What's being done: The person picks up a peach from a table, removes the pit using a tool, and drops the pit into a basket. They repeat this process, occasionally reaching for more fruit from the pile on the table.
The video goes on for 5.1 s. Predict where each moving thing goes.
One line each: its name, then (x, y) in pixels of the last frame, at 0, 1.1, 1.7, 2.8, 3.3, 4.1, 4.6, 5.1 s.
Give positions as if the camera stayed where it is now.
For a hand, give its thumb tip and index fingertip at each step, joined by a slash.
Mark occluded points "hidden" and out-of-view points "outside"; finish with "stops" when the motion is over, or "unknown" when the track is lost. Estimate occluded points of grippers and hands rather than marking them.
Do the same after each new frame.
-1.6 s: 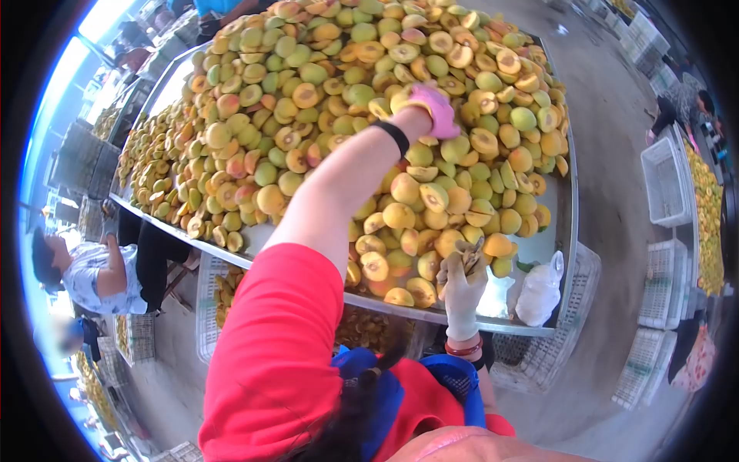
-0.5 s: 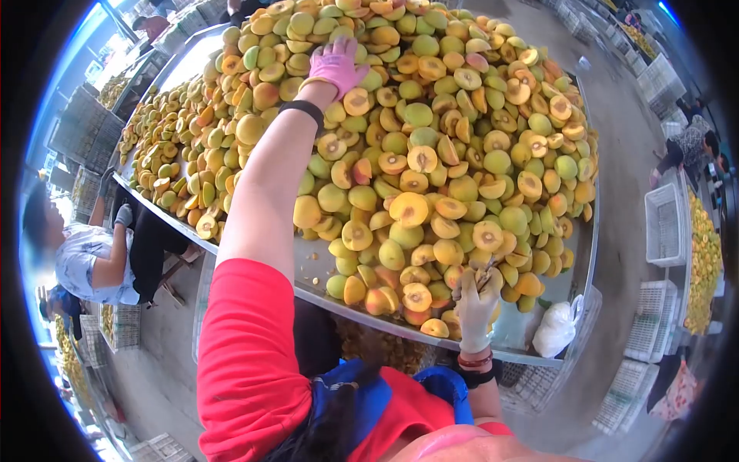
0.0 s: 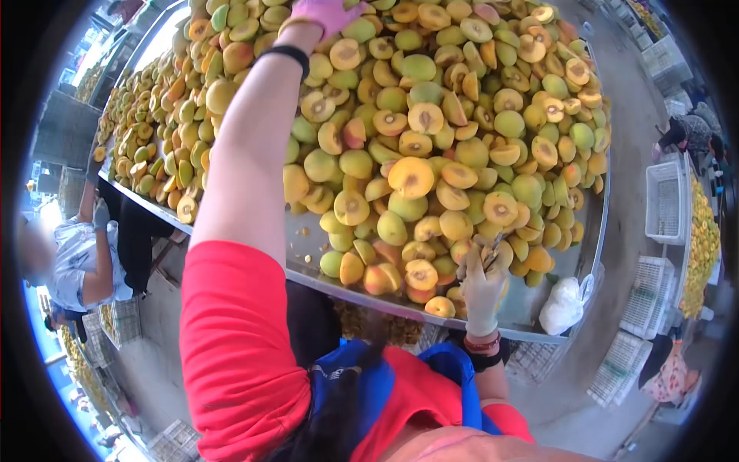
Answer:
metal pitting tool: (490, 252) (480, 255) (464, 247) (471, 264) (422, 376) (387, 443) (391, 428) (385, 415)
yellow peach half: hidden hidden hidden hidden (355, 376) (355, 452) (375, 445) (372, 445)
left hand: (362, 14)/outside (356, 71)/(328, 32) (356, 166)/(341, 114) (404, 182)/(414, 155) (365, 386)/(378, 359) (331, 461)/(373, 433) (338, 446)/(400, 429) (339, 448)/(396, 428)
right hand: (472, 253)/(474, 244) (463, 249)/(466, 247) (445, 252)/(451, 253) (455, 266)/(458, 270) (408, 378)/(410, 370) (377, 447)/(385, 443) (376, 432)/(386, 428) (370, 421)/(374, 414)

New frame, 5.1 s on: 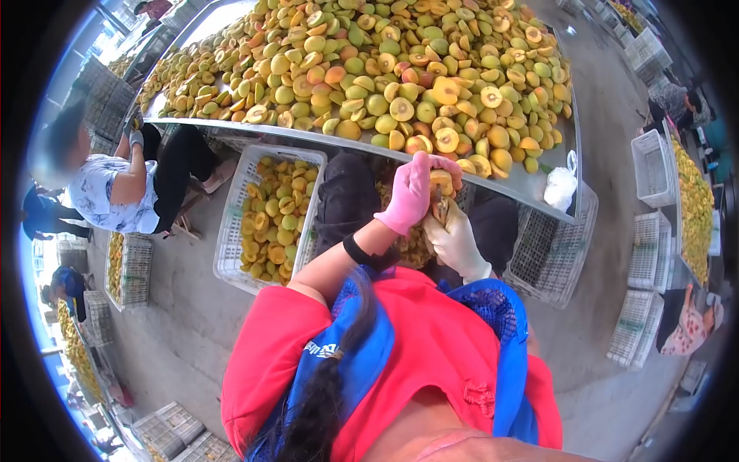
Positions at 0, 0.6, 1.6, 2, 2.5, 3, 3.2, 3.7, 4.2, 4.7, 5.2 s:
metal pitting tool: (439, 204) (432, 219) (428, 216) (432, 217) (442, 218) (439, 198) (439, 191) (438, 201) (438, 201) (438, 200) (435, 209)
yellow peach half: (402, 110) (402, 110) (402, 110) (402, 110) (409, 113) (407, 146) (415, 158) (429, 175) (436, 174) (442, 176) (439, 187)
left hand: (417, 152)/(455, 171) (428, 155)/(455, 191) (257, 221)/(253, 223) (383, 121)/(368, 106) (418, 119)/(399, 95) (410, 145)/(416, 126) (418, 159)/(421, 137) (420, 150)/(439, 149) (428, 168)/(442, 157) (431, 165)/(450, 161) (426, 161)/(450, 177)
right hand: (425, 216)/(428, 210) (416, 229)/(427, 236) (416, 228)/(418, 226) (420, 230)/(425, 229) (430, 228)/(435, 227) (424, 212)/(428, 211) (424, 206)/(429, 203) (423, 209)/(429, 211) (421, 210)/(426, 211) (423, 208)/(423, 208) (422, 222)/(429, 228)

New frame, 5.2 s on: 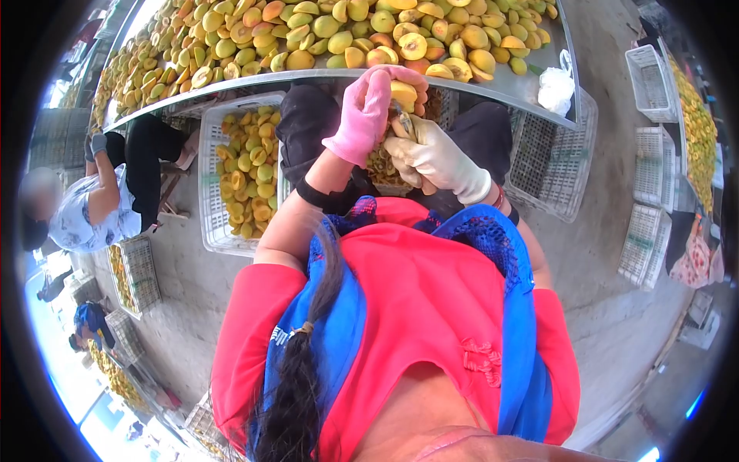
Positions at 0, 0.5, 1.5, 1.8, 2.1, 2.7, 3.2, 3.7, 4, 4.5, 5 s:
metal pitting tool: (402, 122) (395, 133) (404, 125) (416, 126) (429, 110) (448, 98) (437, 108) (415, 118) (413, 116) (409, 125) (400, 134)
orange-yellow peach half: hidden hidden hidden (356, 53) (372, 52) (410, 99) (391, 88) (402, 94) (407, 93) (405, 99) (396, 107)
left hand: (377, 66)/(414, 81) (378, 65)/(411, 86) (311, 67)/(296, 64) (366, 59)/(348, 62) (367, 71)/(369, 49) (408, 118)/(410, 77) (391, 84)/(389, 67) (382, 73)/(399, 65) (392, 86)/(401, 67) (382, 65)/(421, 80) (369, 63)/(417, 104)
right hand: (388, 141)/(398, 146) (384, 153)/(387, 156) (395, 139)/(398, 138) (404, 140)/(409, 136) (412, 122)/(414, 123) (420, 108)/(425, 97) (413, 116)/(422, 111) (397, 130)/(406, 122) (395, 129)/(403, 123) (394, 133)/(394, 136) (387, 152)/(396, 157)

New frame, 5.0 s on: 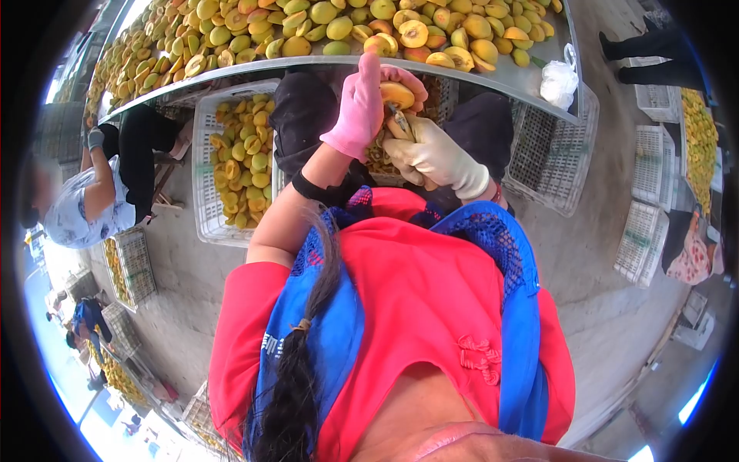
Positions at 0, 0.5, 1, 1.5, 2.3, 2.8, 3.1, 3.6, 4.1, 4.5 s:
metal pitting tool: (400, 124) (380, 139) (396, 130) (411, 126) (401, 105) (400, 116) (401, 124) (392, 129) (398, 129) (403, 123)
orange-yellow peach half: (396, 95) (363, 92) hidden hidden hidden hidden hidden hidden hidden hidden
red-blushed peach half: hidden hidden hidden (375, 33) (396, 79) (400, 84) (401, 95) (285, 78) hidden hidden
yellow-green peach half: hidden hidden hidden hidden hidden hidden hidden hidden (274, 47) (291, 27)
left hand: (368, 48)/(418, 92) (329, 54)/(381, 85) (310, 52)/(300, 57) (378, 28)/(365, 22) (374, 65)/(404, 57) (378, 55)/(420, 64) (382, 49)/(426, 98) (247, 62)/(284, 58) (280, 45)/(264, 46) (281, 21)/(288, 25)
right hand: (385, 142)/(395, 147) (375, 164)/(386, 167) (388, 148)/(391, 146) (397, 142)/(399, 140) (387, 123)/(393, 121) (382, 129)/(387, 131) (387, 145)/(395, 148) (381, 151)/(385, 151) (387, 145)/(388, 144) (391, 140)/(390, 135)

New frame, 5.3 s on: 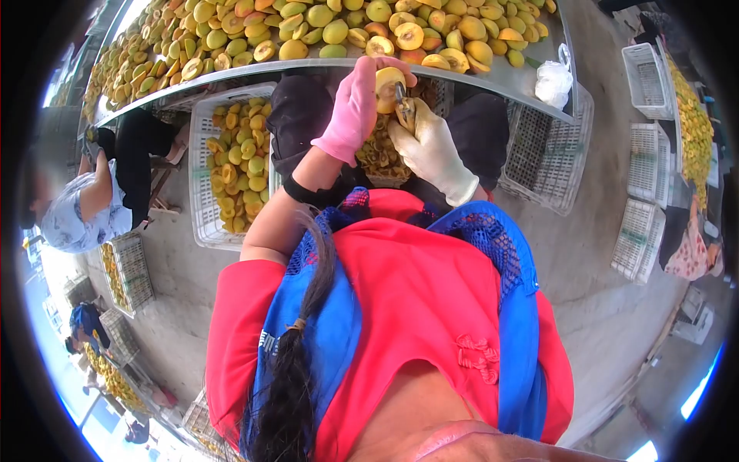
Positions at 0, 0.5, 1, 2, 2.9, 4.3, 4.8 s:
metal pitting tool: (404, 107) (400, 115) (387, 119) (404, 117) (382, 106) (390, 131) (385, 125)
yellow peach half: (264, 51) (264, 51) (264, 51) (264, 51) (295, 47) (394, 99) hidden
left hand: (364, 57)/(407, 69) (378, 79)/(399, 69) (346, 56)/(399, 85) (188, 77)/(192, 82) (301, 37)/(315, 32) (387, 79)/(409, 87) (234, 58)/(207, 63)
right hand: (390, 126)/(396, 119) (388, 129)/(389, 124) (377, 144)/(379, 150) (391, 133)/(392, 135) (369, 126)/(372, 122) (377, 150)/(385, 155) (375, 142)/(379, 143)

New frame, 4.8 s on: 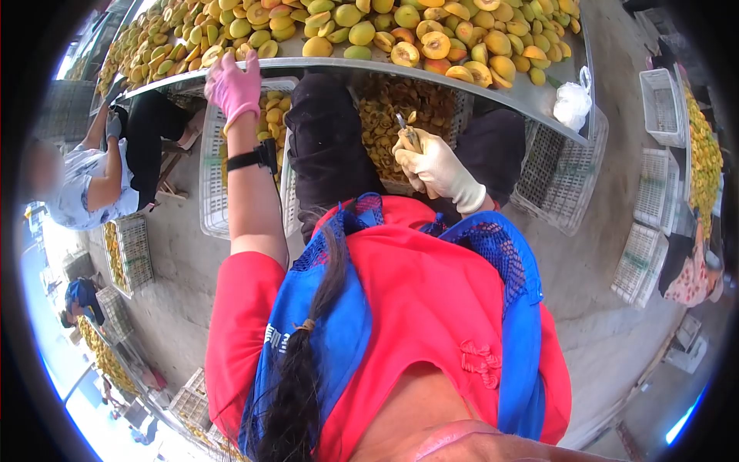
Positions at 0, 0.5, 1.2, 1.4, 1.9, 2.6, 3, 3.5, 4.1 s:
metal pitting tool: (408, 135) (411, 133) (415, 117) (422, 118) (418, 126) (417, 133) (410, 139) (406, 150) (396, 149)
large yellow peach half: (318, 49) (320, 45) (385, 76) (401, 95) (408, 107) (418, 104) (412, 108) (411, 120) (276, 86)
left hand: (257, 50)/(229, 53) (329, 52)/(310, 40) (358, 55)/(396, 46) (381, 69)/(414, 66) (414, 91)/(426, 89) (402, 62)/(431, 89) (396, 72)/(427, 96) (404, 83)/(429, 112) (231, 68)/(275, 57)
right hand: (396, 150)/(400, 152) (399, 148)/(401, 148) (407, 132)/(415, 122) (413, 125)/(426, 118) (410, 140)/(420, 132) (402, 149)/(403, 151) (394, 153)/(400, 155) (394, 168)/(400, 173) (385, 170)/(392, 175)

